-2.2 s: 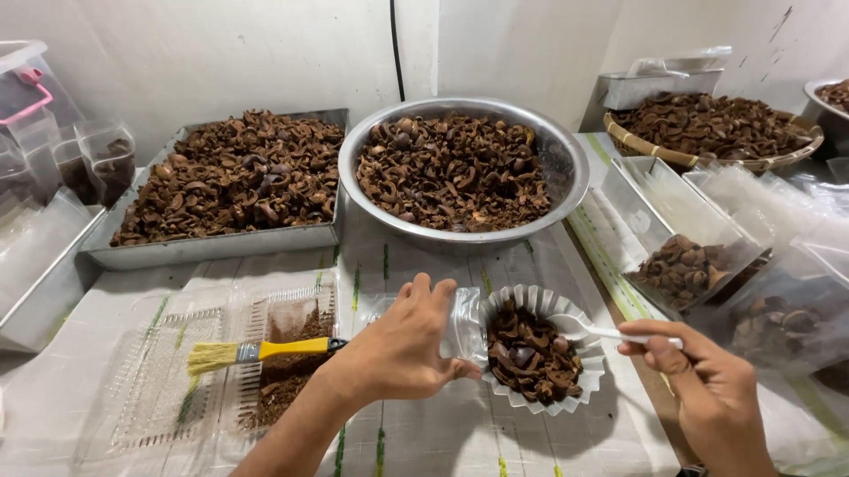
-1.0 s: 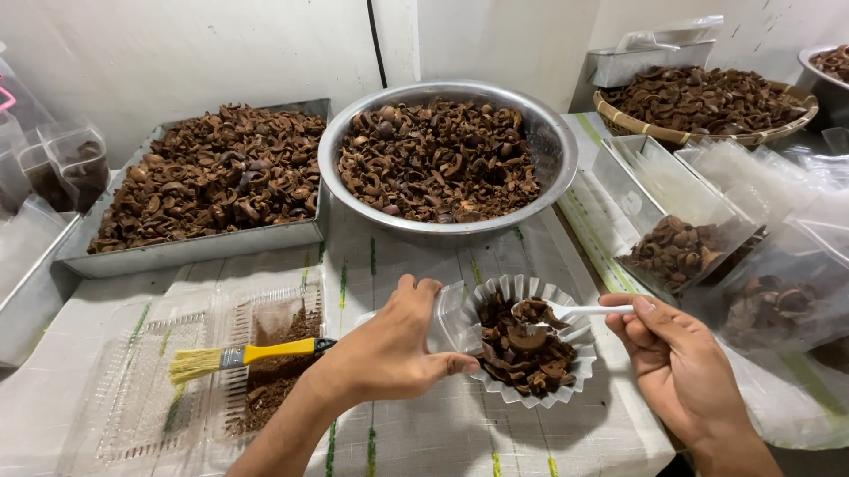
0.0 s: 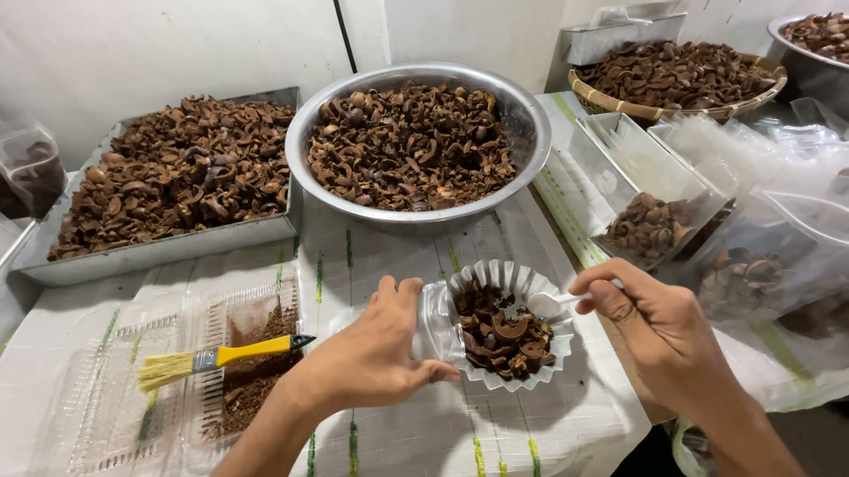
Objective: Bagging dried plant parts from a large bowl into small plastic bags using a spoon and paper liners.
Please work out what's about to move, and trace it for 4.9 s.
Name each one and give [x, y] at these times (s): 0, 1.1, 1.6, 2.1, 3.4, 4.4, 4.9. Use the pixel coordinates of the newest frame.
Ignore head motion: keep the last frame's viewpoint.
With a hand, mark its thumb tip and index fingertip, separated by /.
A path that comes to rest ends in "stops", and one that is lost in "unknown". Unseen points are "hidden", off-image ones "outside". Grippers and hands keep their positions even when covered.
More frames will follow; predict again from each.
white plastic spoon: [570, 298] [558, 318] [573, 317] [512, 299] [570, 317] [581, 270] [566, 296]
small clear plastic zip bag: [422, 323] [422, 321] [423, 319] [425, 320] [424, 319] [411, 307] [414, 311]
left hand: [459, 379]/[430, 307] [460, 378]/[431, 310] [457, 374]/[428, 319] [463, 374]/[441, 313] [463, 372]/[430, 317] [438, 355]/[415, 290] [450, 357]/[419, 298]
right hand: [598, 291]/[571, 297] [610, 301]/[580, 303] [636, 302]/[605, 305] [569, 295]/[542, 295] [598, 277]/[584, 303] [621, 263]/[596, 265] [605, 273]/[583, 285]

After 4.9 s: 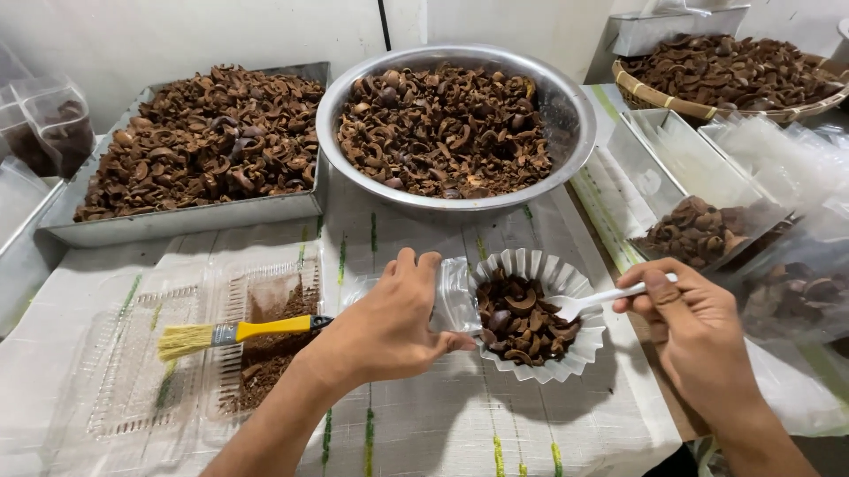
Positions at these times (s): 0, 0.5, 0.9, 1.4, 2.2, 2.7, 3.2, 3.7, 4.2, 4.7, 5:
white plastic spoon: [600, 297] [587, 298] [569, 270] [574, 263] [537, 303] [587, 284] [578, 296] [573, 281] [480, 275] [472, 267] [593, 233]
small clear plastic zip bag: [438, 299] [441, 297] [446, 297] [440, 296] [447, 302] [445, 300] [446, 300] [443, 295] [447, 279] [437, 274] [452, 303]
left hand: [473, 349]/[444, 286] [477, 352]/[443, 296] [486, 356]/[460, 292] [479, 350]/[443, 281] [482, 355]/[445, 284] [476, 355]/[446, 284] [479, 354]/[447, 279] [482, 350]/[447, 276] [488, 325]/[456, 262] [477, 314]/[450, 267] [484, 351]/[448, 305]
right hand: [645, 276]/[618, 287] [644, 271]/[617, 278] [629, 246]/[600, 252] [618, 261]/[593, 256] [583, 327]/[557, 305] [635, 272]/[601, 276] [618, 275]/[588, 282] [639, 264]/[608, 259] [514, 271]/[484, 271] [503, 254]/[480, 258] [631, 213]/[600, 230]

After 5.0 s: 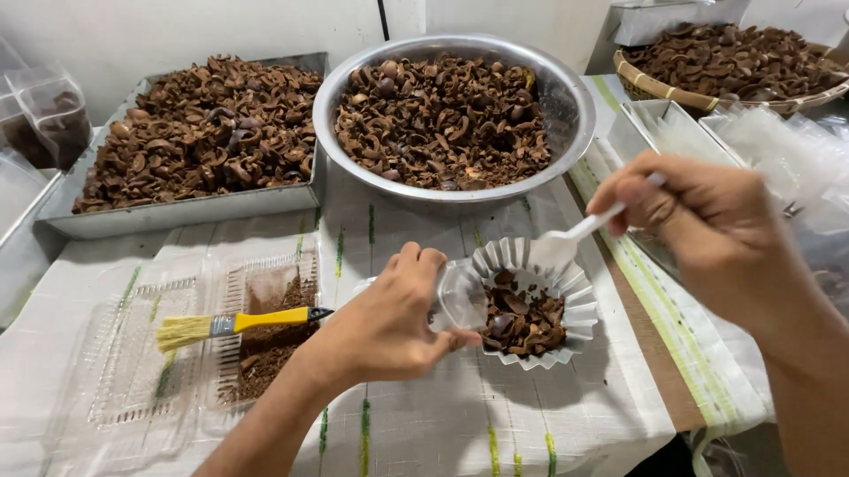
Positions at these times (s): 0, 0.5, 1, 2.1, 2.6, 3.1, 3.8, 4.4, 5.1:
white plastic spoon: [586, 227] [601, 281] [595, 324] [474, 295] [461, 313] [571, 261] [599, 302] [580, 325] [505, 307]
left hand: [478, 344]/[443, 298] [483, 353]/[450, 292] [482, 351]/[451, 293] [488, 344]/[462, 283] [481, 332]/[448, 271] [479, 339]/[437, 291] [479, 351]/[442, 299] [469, 351]/[445, 289] [498, 357]/[473, 295]
right hand: [625, 206]/[594, 223] [622, 246]/[600, 278] [631, 303]/[602, 310] [517, 294]/[492, 293] [511, 303]/[485, 313] [606, 279]/[582, 269] [651, 311]/[619, 304] [627, 315]/[588, 311] [549, 295]/[513, 301]

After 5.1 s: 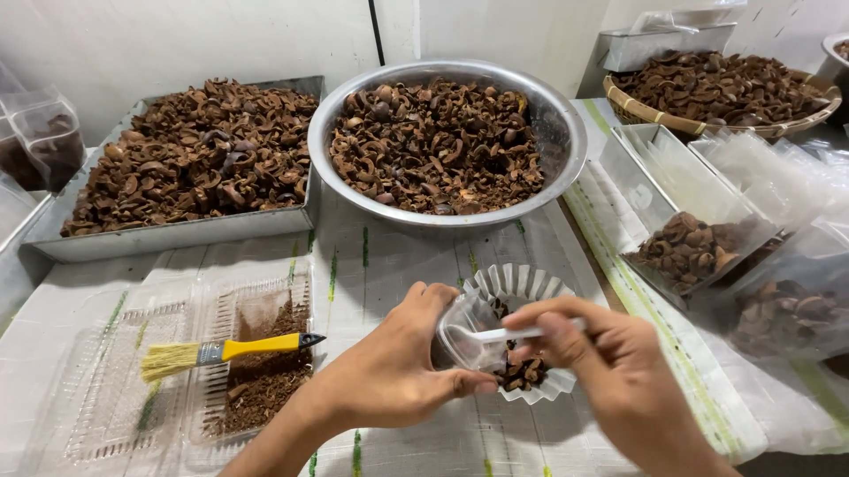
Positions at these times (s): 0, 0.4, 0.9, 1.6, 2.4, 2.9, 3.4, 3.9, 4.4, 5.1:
white plastic spoon: [504, 334] [513, 303] [583, 278] [563, 349] [619, 332] [576, 353] [562, 368] [568, 367] [555, 340] [564, 309]
small clear plastic zip bag: [459, 331] [445, 311] [446, 335] [440, 316] [443, 316] [442, 313] [444, 311] [446, 316] [449, 318] [451, 311]
left hand: [497, 387]/[471, 320] [484, 357]/[459, 292] [473, 381]/[444, 339] [474, 358]/[442, 307] [475, 361]/[442, 304] [477, 356]/[438, 296] [477, 356]/[439, 294] [475, 357]/[442, 298] [478, 364]/[446, 309] [484, 354]/[446, 296]
right hand: [548, 322]/[512, 328] [561, 281]/[523, 297] [626, 284]/[596, 282] [623, 359]/[588, 348] [681, 302]/[642, 317] [608, 354]/[596, 355] [600, 370]/[575, 370] [623, 369]/[583, 361] [586, 364]/[584, 369] [595, 332]/[584, 303]

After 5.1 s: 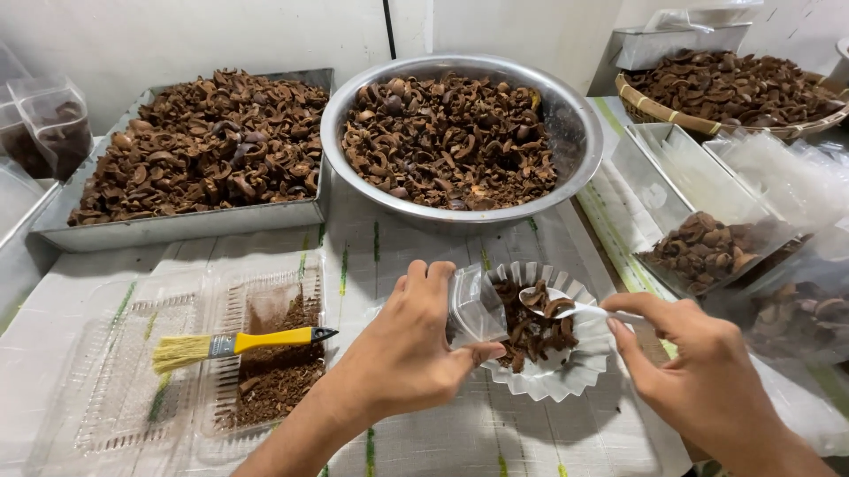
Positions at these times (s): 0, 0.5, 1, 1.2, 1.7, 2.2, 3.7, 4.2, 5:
white plastic spoon: [581, 309] [505, 288] [542, 273] [626, 302] [592, 353] [572, 305] [505, 310] [578, 252] [545, 299]
left hand: [500, 354]/[461, 293] [493, 351]/[460, 296] [499, 346]/[456, 289] [500, 351]/[458, 309] [500, 358]/[460, 300] [499, 358]/[459, 294] [500, 351]/[465, 292] [488, 352]/[447, 313] [497, 364]/[452, 311]
right hand: [613, 333]/[601, 304] [577, 290]/[529, 296] [585, 275]/[569, 281] [659, 303]/[650, 318] [668, 385]/[645, 401] [602, 330]/[614, 354] [577, 307]/[520, 298] [610, 279]/[589, 246] [589, 325]/[548, 293]

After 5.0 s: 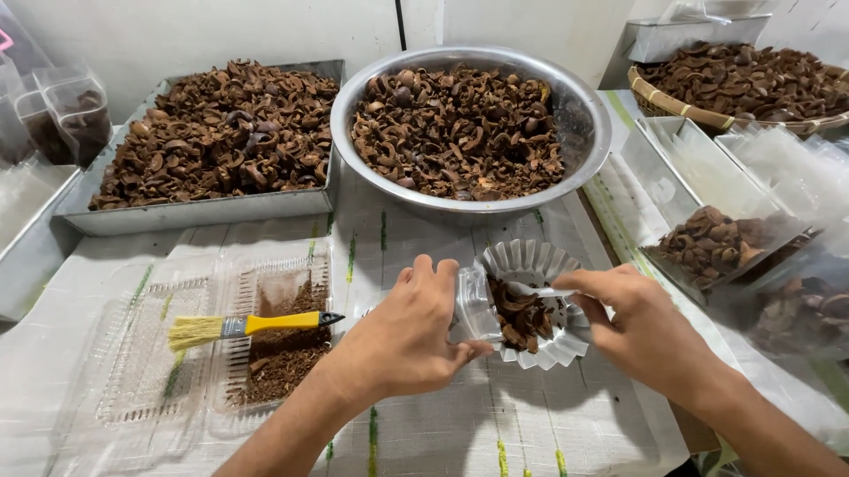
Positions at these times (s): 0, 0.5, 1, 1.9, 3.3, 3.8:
white plastic spoon: [549, 291] [576, 266] [510, 236] [545, 272] [631, 295] [737, 330]
small clear plastic zip bag: [467, 306] [465, 290] [451, 276] [425, 225] [524, 252] [569, 339]
left hand: [499, 353]/[457, 301] [501, 333]/[461, 283] [497, 314]/[467, 257] [470, 234]/[437, 202] [475, 304]/[480, 325] [466, 328]/[486, 341]
right hand: [593, 318]/[553, 285] [616, 288]/[584, 264] [583, 224]/[528, 219] [516, 311]/[529, 301] [561, 299]/[569, 301] [615, 414]/[585, 310]

